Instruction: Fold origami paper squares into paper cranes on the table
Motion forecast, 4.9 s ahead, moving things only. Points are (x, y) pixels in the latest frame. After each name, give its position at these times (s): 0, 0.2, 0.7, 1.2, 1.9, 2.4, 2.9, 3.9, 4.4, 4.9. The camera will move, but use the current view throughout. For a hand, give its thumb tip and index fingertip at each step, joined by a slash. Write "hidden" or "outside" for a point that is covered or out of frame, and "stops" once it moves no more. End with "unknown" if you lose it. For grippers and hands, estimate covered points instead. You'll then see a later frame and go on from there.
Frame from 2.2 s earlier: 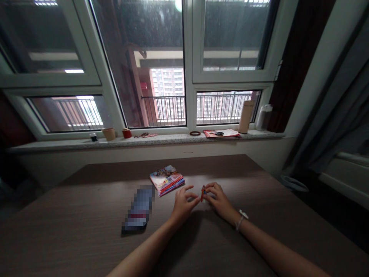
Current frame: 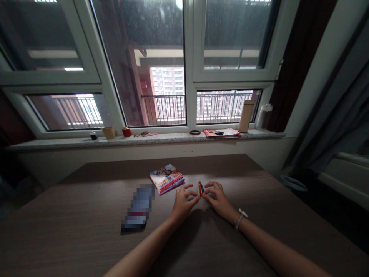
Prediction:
small folded patterned origami paper: (201, 189) (200, 189) (200, 193) (200, 194) (200, 197) stops

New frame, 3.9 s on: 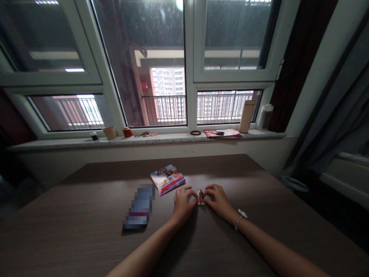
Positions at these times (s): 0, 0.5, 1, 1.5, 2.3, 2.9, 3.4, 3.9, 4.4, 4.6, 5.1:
right hand: (203, 199)/(203, 197) (204, 200)/(204, 201) stops

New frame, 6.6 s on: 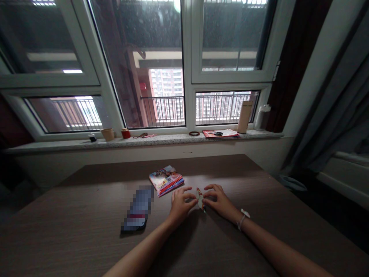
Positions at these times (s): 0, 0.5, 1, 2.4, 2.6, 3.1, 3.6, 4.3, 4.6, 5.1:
small folded patterned origami paper: (201, 200) (203, 191) (202, 196) (201, 200) stops
right hand: (203, 201)/(203, 199) (208, 192)/(207, 192) (204, 199)/(204, 198) (203, 200)/(202, 195) (202, 200)/(201, 194) (202, 200)/(203, 200) (205, 199)/(202, 201) (204, 200)/(201, 204) stops

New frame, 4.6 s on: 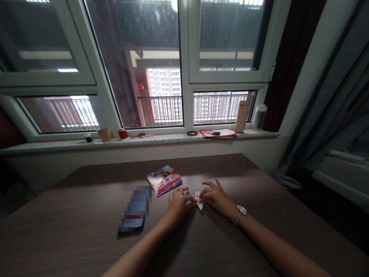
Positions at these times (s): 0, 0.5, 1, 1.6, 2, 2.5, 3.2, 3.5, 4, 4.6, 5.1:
left hand: (195, 204)/(196, 202) (198, 205)/(197, 202) (199, 209)/(196, 203) (200, 212)/(197, 201) (200, 212)/(197, 201) (201, 214)/(197, 202) (200, 203)/(199, 202) (198, 200)/(199, 201) (199, 201)/(199, 202) (201, 204)/(199, 203) (201, 204)/(199, 203)

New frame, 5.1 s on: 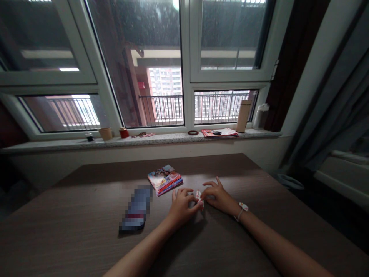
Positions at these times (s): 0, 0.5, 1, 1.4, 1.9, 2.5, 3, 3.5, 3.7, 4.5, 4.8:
left hand: (202, 204)/(200, 203) (201, 202)/(200, 203) (200, 199)/(199, 203) (201, 207)/(199, 203) (201, 210)/(199, 202) stops

